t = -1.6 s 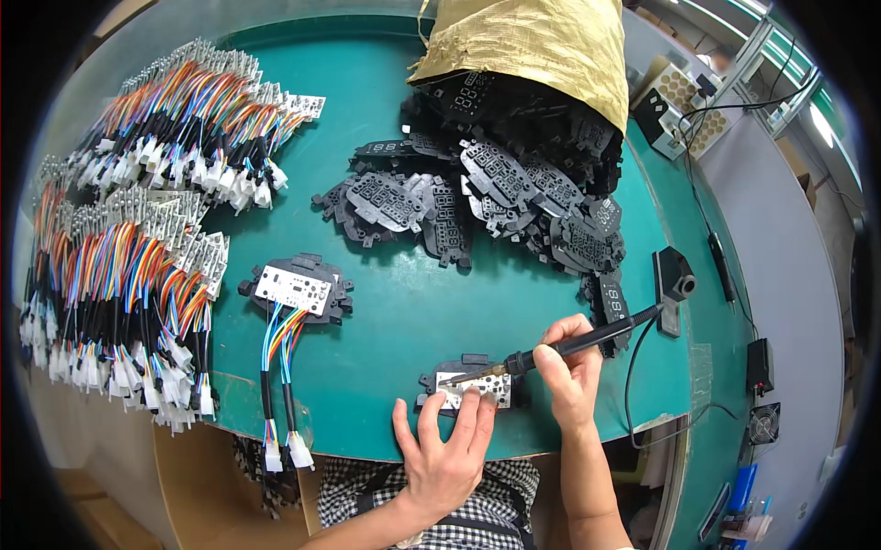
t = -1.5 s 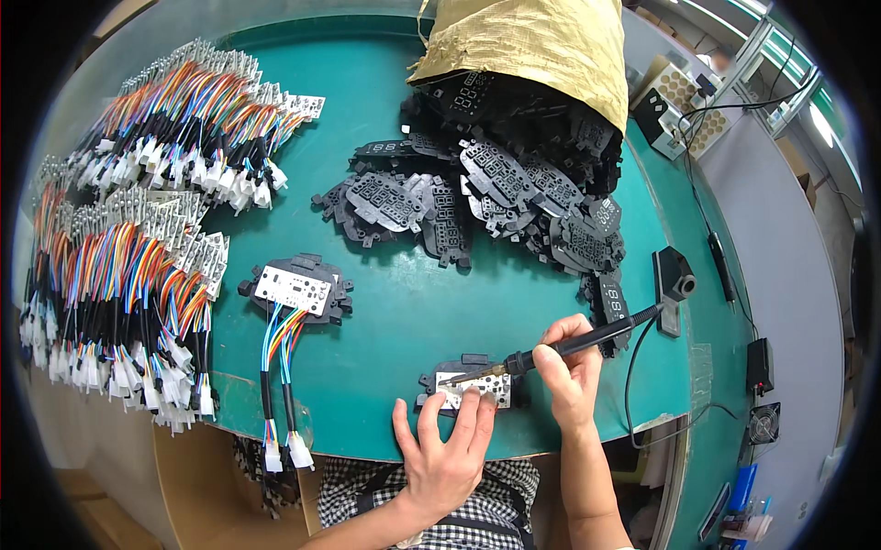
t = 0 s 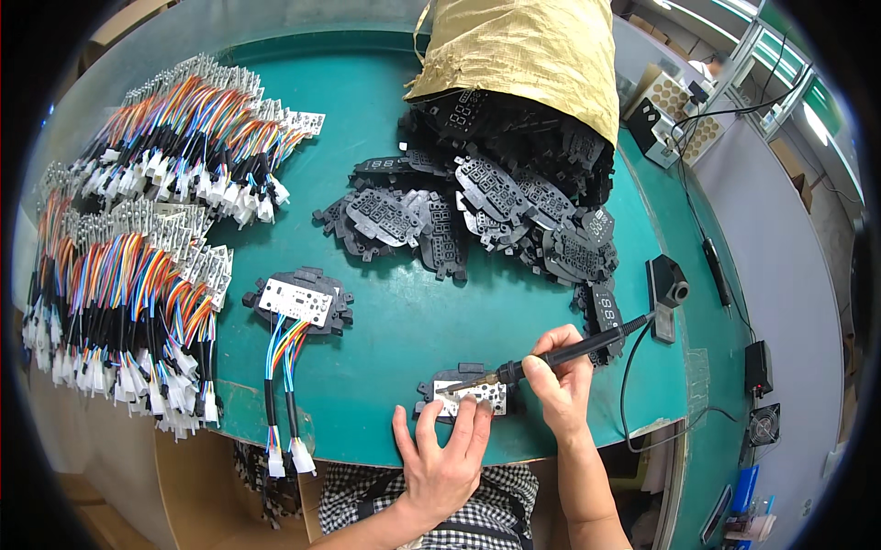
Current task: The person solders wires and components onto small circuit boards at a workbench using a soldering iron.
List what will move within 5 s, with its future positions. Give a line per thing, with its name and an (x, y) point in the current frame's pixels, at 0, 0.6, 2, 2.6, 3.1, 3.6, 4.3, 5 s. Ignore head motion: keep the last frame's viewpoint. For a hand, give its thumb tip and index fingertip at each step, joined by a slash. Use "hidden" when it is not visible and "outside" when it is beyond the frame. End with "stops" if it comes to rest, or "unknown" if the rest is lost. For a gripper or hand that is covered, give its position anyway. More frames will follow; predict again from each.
black soldering iron: (545, 360) (582, 362) (546, 372) (547, 373) (544, 370) (664, 366) (621, 319) (657, 366)
black housing with wired white circuit board: (468, 396) (465, 397) (469, 395) (470, 394) (467, 393) (461, 394) (293, 318) (296, 313)
black plastic display housing: hidden hidden hidden hidden hidden (603, 362) (586, 354) (642, 336)
left hand: (463, 450)/(482, 409) (491, 466)/(482, 417) (431, 411)/(427, 394) (432, 412)/(428, 395) (432, 409)/(427, 393) (422, 412)/(421, 395) (238, 334)/(224, 315) (406, 381)/(410, 341)
right hand: (527, 361)/(539, 353) (575, 360)/(584, 353) (535, 370)/(546, 361) (534, 371)/(545, 363) (529, 369)/(541, 361) (677, 358)/(675, 362) (583, 333)/(613, 318) (625, 354)/(639, 347)

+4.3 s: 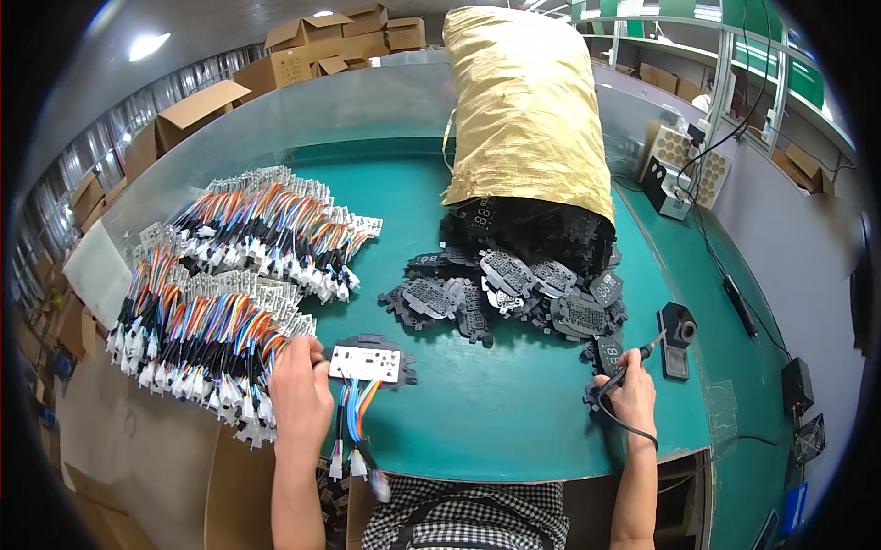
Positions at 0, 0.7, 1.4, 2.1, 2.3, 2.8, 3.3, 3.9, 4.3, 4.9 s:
black soldering iron: (633, 363) (657, 394) (613, 421) (655, 402) (646, 405) (651, 393) (605, 380) (590, 395) (580, 397) (621, 379)
black plastic display housing: (600, 395) (631, 367) (535, 438) (494, 414) (504, 416) stops
black plastic display housing: (610, 355) (610, 355) (610, 355) (621, 386) (623, 389) (608, 374) stops
left hand: (325, 369)/(317, 353) (440, 398)/(445, 373) (521, 438)/(522, 423) (477, 429)/(471, 401) (481, 431)/(476, 395) (486, 447)/(473, 393) (478, 444)/(470, 395) (488, 453)/(473, 394) (487, 452)/(472, 392) (465, 440)/(467, 426)
right hand: (601, 380)/(625, 363) (622, 385)/(633, 377) (559, 439)/(587, 433) (614, 421)/(638, 411) (609, 425)/(629, 409) (650, 402)/(648, 378) (610, 382)/(602, 368) (568, 395)/(579, 392) (556, 400)/(571, 395) (631, 369)/(635, 370)

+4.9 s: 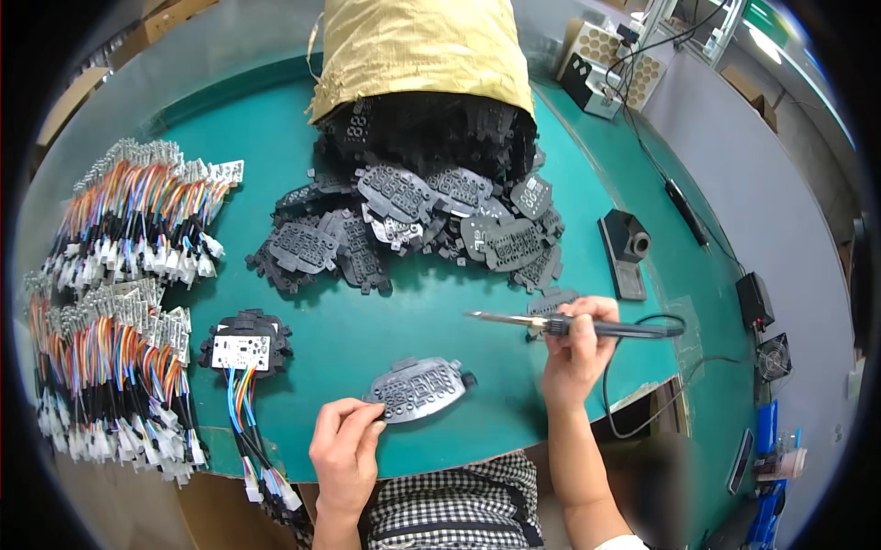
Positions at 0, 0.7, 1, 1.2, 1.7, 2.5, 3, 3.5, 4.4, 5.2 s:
black soldering iron: (567, 326) (589, 320) (587, 321) (587, 322) (584, 324) (512, 367) (507, 367) (507, 368) (555, 340) (562, 339)
left hand: (383, 427)/(380, 411) (345, 410)/(365, 411) (346, 409)/(366, 414) (347, 410)/(365, 414) (381, 437)/(379, 428) (426, 438)/(390, 389) (427, 438)/(390, 386) unknown
right hand: (580, 314)/(585, 312) (605, 318)/(601, 310) (604, 318)/(598, 310) (603, 320)/(597, 312) (606, 321)/(594, 313) (482, 377)/(500, 362) (475, 378)/(496, 362) (478, 380)/(495, 367) (557, 324)/(558, 327) (563, 321)/(566, 326)

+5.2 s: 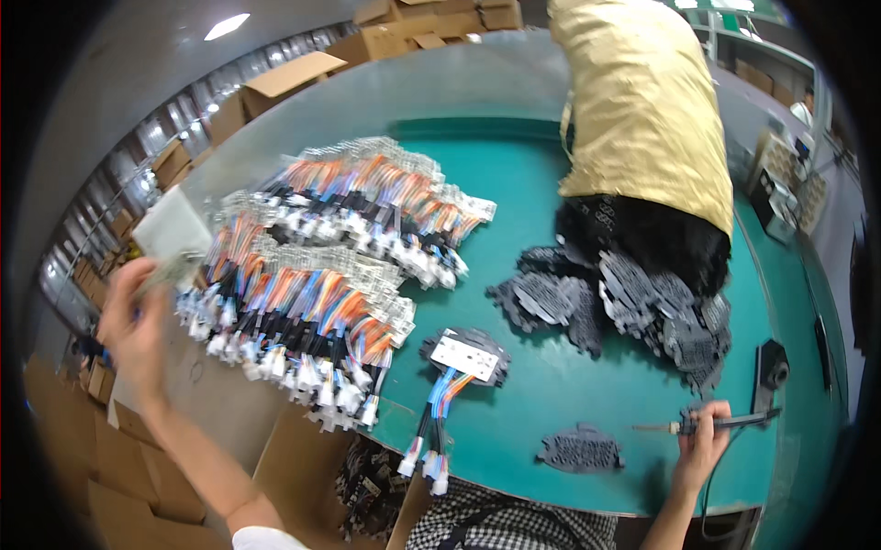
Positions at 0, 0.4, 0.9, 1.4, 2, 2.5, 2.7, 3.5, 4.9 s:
black soldering iron: (699, 425) (698, 411) (693, 414) (691, 416) (690, 417) (689, 418) (689, 417) (684, 445) (679, 446)
white circuit board with colored wires: (172, 271) (540, 437) (575, 447) (579, 444) (584, 437) (580, 437) (581, 436) (579, 448) (578, 449)
left hand: (156, 293)/(152, 277) (509, 468)/(519, 439) (547, 472)/(574, 445) (540, 463)/(567, 442) (547, 445)/(575, 432) (556, 460)/(580, 438) (585, 484)/(583, 446) (570, 487)/(584, 460) (571, 484)/(585, 460)
right hand: (705, 410)/(705, 415) (703, 396)/(702, 403) (700, 399)/(697, 405) (698, 400)/(697, 406) (697, 400)/(696, 406) (694, 403)/(694, 407) (693, 402)/(695, 406) (673, 438)/(682, 437) (666, 442)/(678, 442)

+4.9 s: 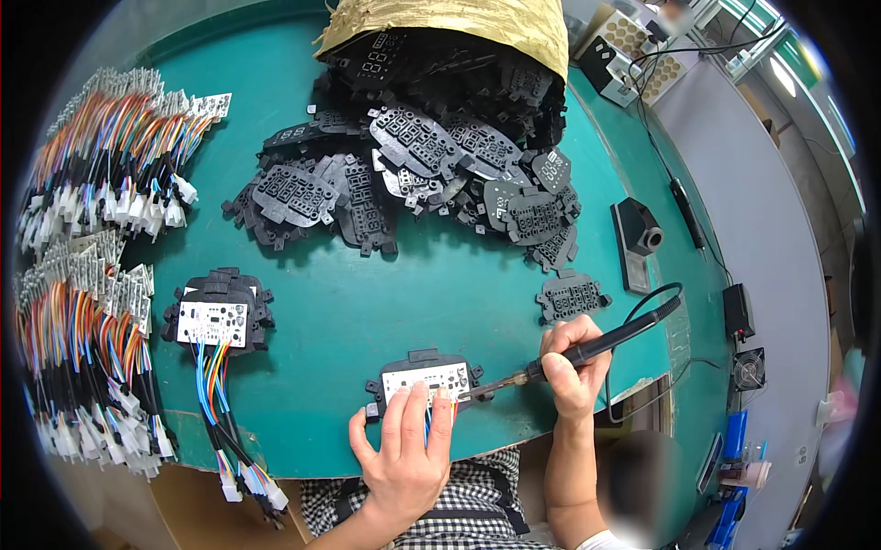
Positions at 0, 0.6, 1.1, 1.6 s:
black soldering iron: (564, 359) (563, 359) (585, 347) (549, 323)
right hand: (544, 357)/(560, 353) (541, 358)/(558, 354) (571, 340)/(585, 336) (528, 323)/(542, 314)

